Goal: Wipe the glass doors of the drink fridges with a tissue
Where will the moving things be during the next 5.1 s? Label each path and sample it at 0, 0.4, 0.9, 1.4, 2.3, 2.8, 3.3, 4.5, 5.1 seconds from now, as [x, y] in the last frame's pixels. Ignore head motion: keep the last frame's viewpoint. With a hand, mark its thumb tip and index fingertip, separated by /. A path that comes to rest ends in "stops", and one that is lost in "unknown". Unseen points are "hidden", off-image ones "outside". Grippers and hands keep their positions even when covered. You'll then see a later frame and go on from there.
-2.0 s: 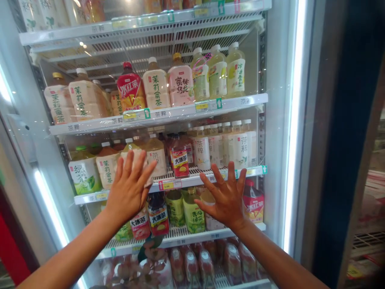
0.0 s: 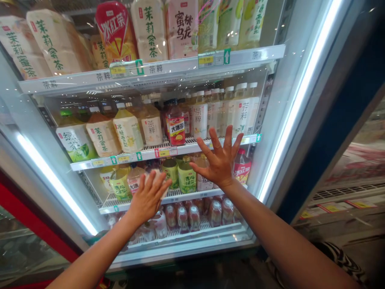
white tissue: [155, 180] [165, 162] [173, 183] [162, 165] [130, 157] [113, 101] [186, 89] outside [73, 51]
left hand: [160, 191]/[168, 176] [171, 177]/[181, 159] [174, 191]/[189, 178] [159, 175]/[177, 159] [136, 166]/[148, 148] [129, 122]/[129, 89] [189, 115]/[188, 91] [84, 79]/[47, 18] [88, 99]/[48, 51]

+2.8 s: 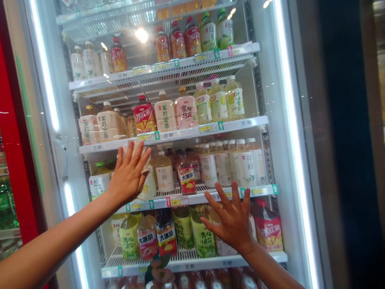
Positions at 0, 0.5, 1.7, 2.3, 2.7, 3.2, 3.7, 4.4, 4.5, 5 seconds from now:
white tissue: [140, 163] [191, 158] [144, 104] [122, 138] [129, 128] [140, 135] [180, 133] [222, 111] [236, 90] [199, 151]
left hand: [148, 176]/[151, 157] [196, 171]/[194, 153] [123, 149]/[114, 126] [122, 160]/[109, 139] [124, 165]/[110, 145] [132, 172]/[125, 151] [170, 159]/[167, 134] [193, 154]/[194, 127] [193, 155]/[194, 127] [172, 172]/[169, 148]
right hand: [200, 213]/[206, 193] [189, 188]/[202, 155] [142, 143]/[132, 111] [132, 169]/[109, 140] [137, 164]/[118, 137] [147, 171]/[131, 144] [187, 167]/[168, 144] [220, 146]/[208, 116] [217, 133]/[221, 96] [181, 178]/[188, 141]

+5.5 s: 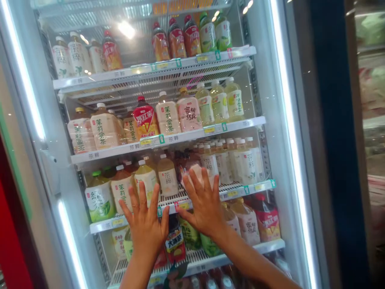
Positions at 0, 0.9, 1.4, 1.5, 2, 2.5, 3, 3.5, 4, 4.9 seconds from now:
white tissue: [194, 177] [214, 162] [244, 179] [243, 172] [212, 166] [180, 208] [179, 203] [189, 208] [213, 204] [261, 174]
left hand: [165, 204]/[157, 184] [193, 205]/[187, 184] [212, 199]/[210, 177] [214, 198]/[212, 177] [186, 203]/[182, 183] [161, 223]/[154, 206] [160, 233]/[154, 217] [166, 235]/[159, 218] [188, 223]/[184, 204] unknown
right hand: [173, 206]/[182, 175] [196, 191]/[203, 165] [222, 197]/[231, 169] [225, 196]/[232, 169] [194, 198]/[201, 170] [168, 229]/[161, 206] [169, 228]/[167, 208] [179, 227]/[178, 206] [200, 217]/[201, 198] [242, 198]/[254, 175]

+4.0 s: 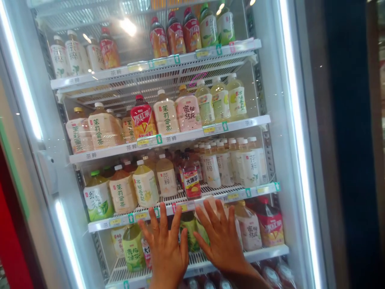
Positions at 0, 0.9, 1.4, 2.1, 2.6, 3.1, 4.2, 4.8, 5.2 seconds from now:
white tissue: [211, 209] [262, 178] [253, 196] [153, 170] [143, 128] [132, 155] [186, 109] [258, 111] [268, 125]
right hand: [197, 222]/[198, 203] [241, 203]/[254, 180] [227, 210]/[238, 183] [149, 199]/[138, 163] [137, 177]/[128, 141] [137, 195]/[120, 161] [182, 150]/[174, 114] [231, 154]/[238, 119] [239, 164]/[254, 130]

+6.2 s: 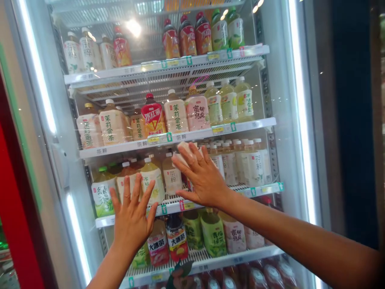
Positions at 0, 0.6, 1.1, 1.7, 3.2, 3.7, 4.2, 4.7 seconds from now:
white tissue: [186, 156] [181, 186] [236, 164] [271, 196] [182, 24] outside outside outside
left hand: [157, 202]/[155, 181] [163, 218]/[155, 198] unknown
right hand: [175, 203]/[172, 168] [165, 216]/[167, 186] [217, 193]/[229, 169] [244, 213]/[259, 191] [171, 39]/[166, 19] outside outside outside

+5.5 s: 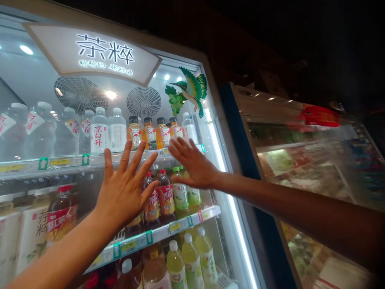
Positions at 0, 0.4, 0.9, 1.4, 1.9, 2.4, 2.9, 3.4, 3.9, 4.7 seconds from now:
white tissue: [178, 147] [203, 128] [207, 133] [127, 179] [35, 153] outside [7, 272] [117, 214] [192, 202] [213, 210]
left hand: [159, 183]/[158, 151] [184, 172]/[183, 145] [182, 176]/[181, 150] [96, 192]/[96, 159] outside outside outside outside/[38, 266] [170, 265]/[175, 235] [188, 252]/[185, 223]
right hand: [170, 179]/[168, 144] [191, 159]/[189, 131] [199, 160]/[199, 132] [125, 207]/[115, 164] [8, 215]/[14, 160] outside outside [87, 260]/[100, 220] [174, 237]/[184, 207] [193, 229]/[206, 202]

